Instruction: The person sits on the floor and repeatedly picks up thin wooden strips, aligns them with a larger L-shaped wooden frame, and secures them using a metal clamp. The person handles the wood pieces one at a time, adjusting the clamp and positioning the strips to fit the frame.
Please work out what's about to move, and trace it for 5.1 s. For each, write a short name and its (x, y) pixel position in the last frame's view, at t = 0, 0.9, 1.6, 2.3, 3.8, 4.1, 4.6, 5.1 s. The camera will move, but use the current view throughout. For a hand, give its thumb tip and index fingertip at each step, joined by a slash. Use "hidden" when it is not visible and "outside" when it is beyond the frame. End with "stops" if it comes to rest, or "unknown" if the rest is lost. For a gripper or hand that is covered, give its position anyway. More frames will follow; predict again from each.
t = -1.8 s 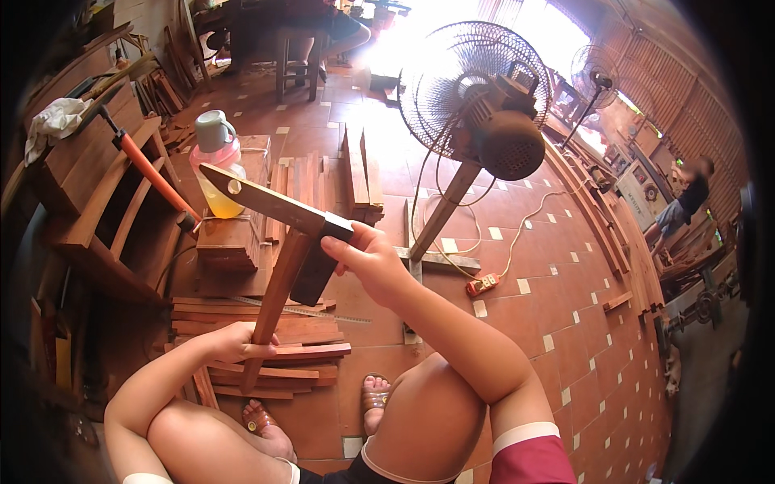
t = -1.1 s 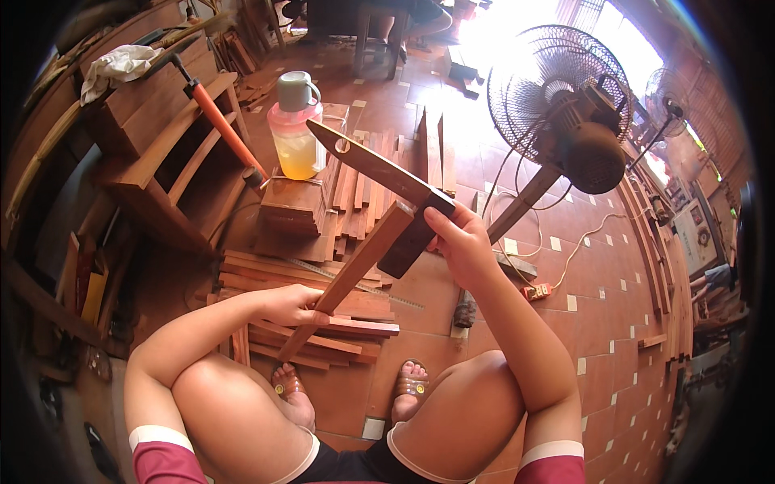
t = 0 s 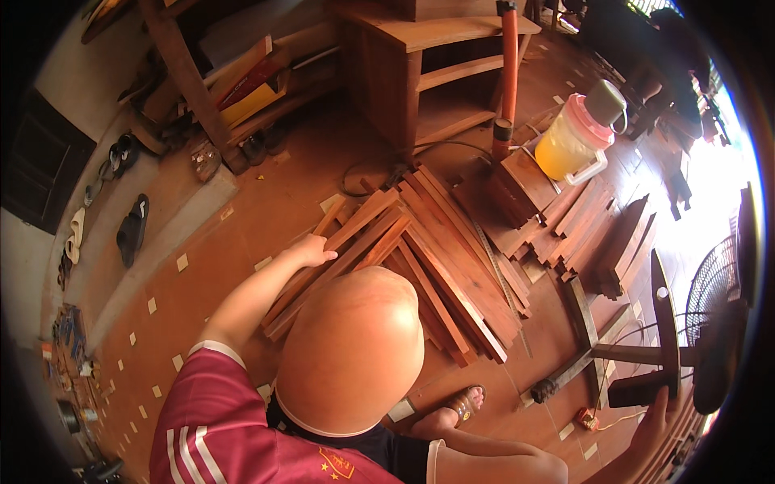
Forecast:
try square with metal blade and black handle: (668, 345) (649, 328) (636, 321) (701, 322) (684, 317) stops
reddish wooden strip: (329, 248) (368, 224) (368, 224) hidden hidden hidden hidden hidden
long reddish wooden strip: (454, 290) (454, 290) (457, 287) (546, 216) (540, 305) (539, 302) (540, 306) (535, 312)
left hand: (336, 255)/(323, 246) (420, 249)/(422, 235) (438, 273)/(449, 265) (504, 252)/(512, 241) (492, 319)/(496, 321) (491, 313)/(496, 313) (490, 319)/(496, 321) (490, 325)/(496, 326)
right hand: (664, 391)/(669, 373) (650, 361)/(654, 349) (639, 355)/(643, 345) (691, 356)/(687, 345) (677, 364)/(678, 342) (674, 363)/(674, 341) (673, 365)/(675, 343) (662, 355)/(668, 337)

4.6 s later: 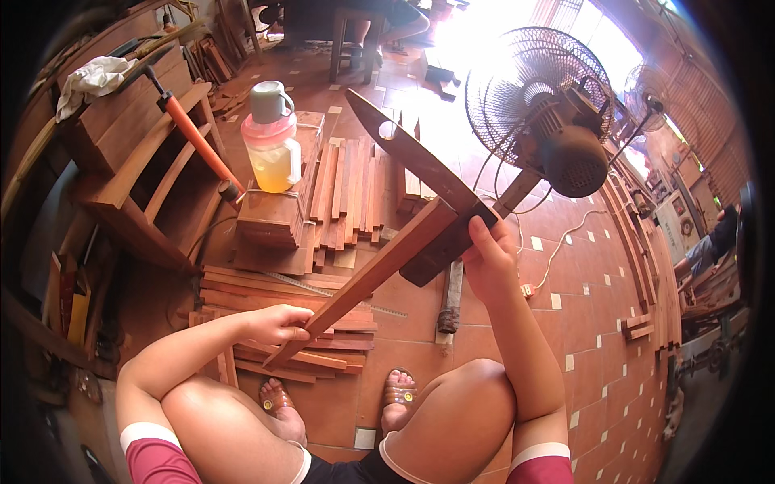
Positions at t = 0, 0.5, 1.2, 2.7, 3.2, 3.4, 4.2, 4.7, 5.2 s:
try square with metal blade and black handle: (441, 179) (441, 186) (442, 189) (431, 193) (433, 194) (433, 193) (427, 190) (436, 185) (440, 169)
long reddish wooden strip: (360, 283) (359, 291) (350, 286) (346, 287) (343, 289) (342, 287) (342, 279) (345, 275) (343, 265)
left hand: (306, 337)/(316, 333) (309, 342)/(320, 337) (320, 333)/(314, 322) stops
right hand: (475, 220)/(462, 203) (451, 227)/(451, 206) (448, 225)/(446, 212) (452, 223)/(437, 213) (452, 224)/(439, 214) (451, 224)/(440, 214) (447, 224)/(438, 213) (451, 230)/(449, 215) (461, 226)/(460, 209)

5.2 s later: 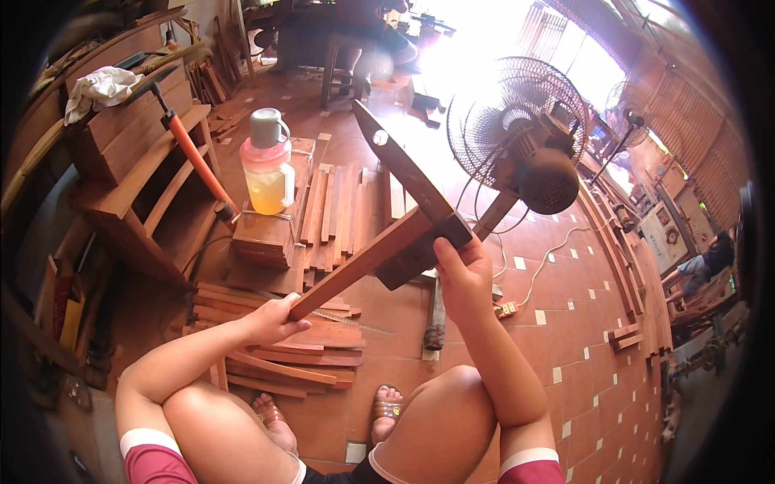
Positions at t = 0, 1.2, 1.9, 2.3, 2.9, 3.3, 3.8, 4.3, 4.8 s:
try square with metal blade and black handle: (424, 192) (439, 194) (439, 205) (426, 207) (431, 213) (435, 215) (436, 208) stops
long reddish wooden strip: (337, 281) (347, 293) (340, 286) (327, 280) (339, 293) (341, 299) stops
left hand: (311, 326)/(303, 308) (309, 335)/(305, 320) (297, 330)/(298, 310) (294, 330)/(294, 313) (301, 338)/(299, 321) (301, 345)/(300, 326) stops
right hand: (442, 241)/(441, 227) (458, 245)/(453, 223) (449, 251)/(443, 230) (441, 255)/(436, 235) (448, 258)/(442, 241) (449, 258)/(442, 243) (453, 254)/(446, 238) stops

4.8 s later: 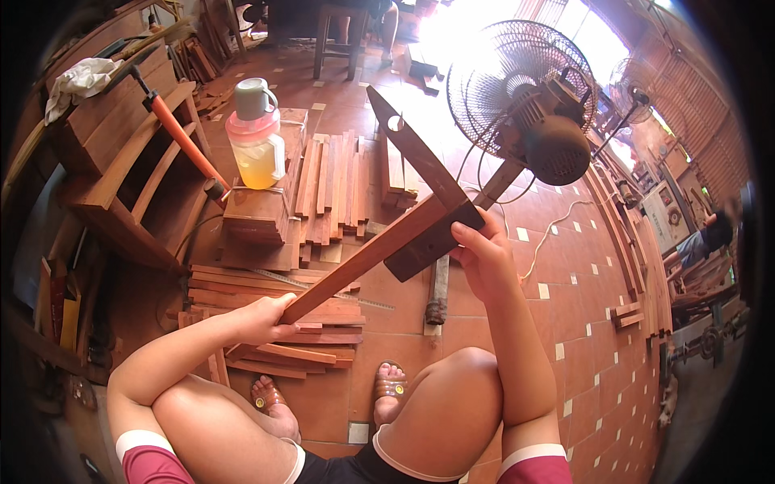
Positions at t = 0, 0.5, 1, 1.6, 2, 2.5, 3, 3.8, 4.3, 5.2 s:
try square with metal blade and black handle: (436, 175) (437, 175) (438, 175) (416, 218) (406, 223) (415, 211) (404, 228) (405, 230) (405, 234) (407, 241)
long reddish wooden strip: (339, 276) (339, 275) (339, 275) (326, 271) (318, 265) (322, 271) (320, 269) (317, 269) stops
left hand: (299, 329)/(299, 306) (299, 330)/(299, 309) (297, 329)/(300, 308) (265, 298)/(269, 280) (257, 290)/(259, 275) stops
right hand: (457, 225)/(448, 205) (458, 220)/(449, 204) (458, 220)/(449, 206) (463, 224)/(461, 203) (455, 228)/(452, 206) (462, 221)/(460, 203) (452, 229)/(448, 209) (456, 229)/(447, 208) (452, 236)/(446, 210) (432, 250)/(440, 230)

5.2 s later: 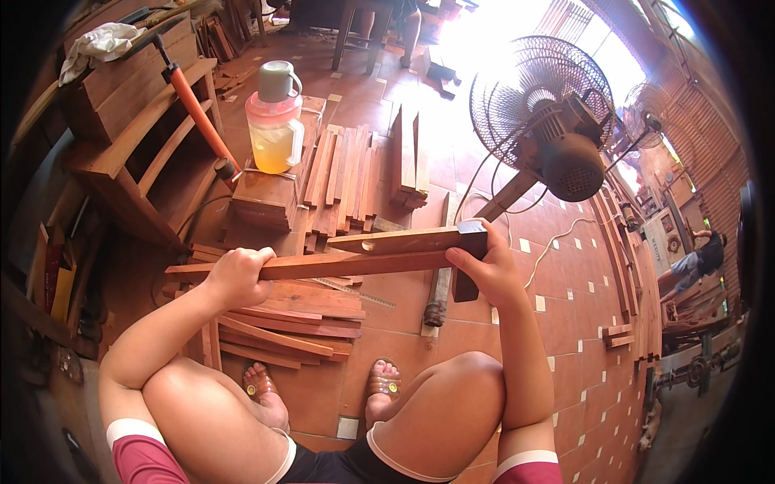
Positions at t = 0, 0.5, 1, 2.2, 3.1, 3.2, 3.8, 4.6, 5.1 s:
try square with metal blade and black handle: (424, 240) (423, 242) (421, 243) (445, 196) (459, 186) (459, 186) (460, 183) (470, 194) (497, 191)
long reddish wooden strip: (325, 265) (324, 264) (324, 265) (326, 253) (328, 250) (328, 250) (328, 247) (300, 250) (190, 295)
left hand: (266, 278)/(270, 263) (266, 277)/(268, 261) (266, 277)/(268, 262) (269, 277)/(272, 263) (270, 281)/(273, 267) (270, 281)/(273, 268) (269, 277)/(272, 264) (261, 273)/(264, 261) (193, 337)/(194, 327)
right hand: (448, 251)/(456, 232) (450, 251)/(456, 233) (449, 252)/(453, 235) (482, 222)/(475, 213) (475, 230)/(455, 216) (475, 231)/(455, 217) (471, 232)/(456, 216) (461, 232)/(458, 222) (488, 232)/(480, 221)

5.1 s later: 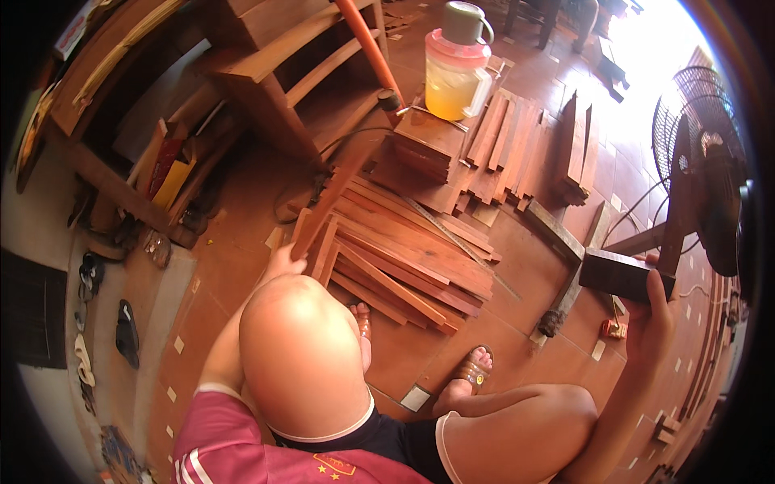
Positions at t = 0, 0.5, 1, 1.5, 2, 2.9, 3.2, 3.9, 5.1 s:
try square with metal blade and black handle: (674, 230) (628, 211) (625, 218) (614, 215) (602, 209) (611, 198) (596, 211) (597, 222) (609, 221)
long reddish wooden strip: (317, 218) (296, 248) (292, 245) (290, 248) (290, 248) hidden hidden hidden hidden
reddish wooden strip: (390, 286) (390, 286) (390, 286) (390, 285) (401, 253) (485, 254) (485, 262) stops
left hand: (305, 260)/(310, 250) (318, 343)/(320, 332) (288, 286)/(284, 274) (377, 283)/(383, 272) (380, 256)/(385, 245) (453, 264)/(457, 254) (448, 272)/(456, 261) (451, 282)/(457, 266) (461, 301)/(457, 286)
right hand: (655, 270)/(649, 253) (613, 250)/(611, 237) (609, 257)/(609, 244) (599, 255)/(600, 242) (590, 246)/(591, 235) (607, 246)/(608, 230) (597, 257)/(597, 240) (587, 264)/(589, 240) (593, 269)/(599, 243)

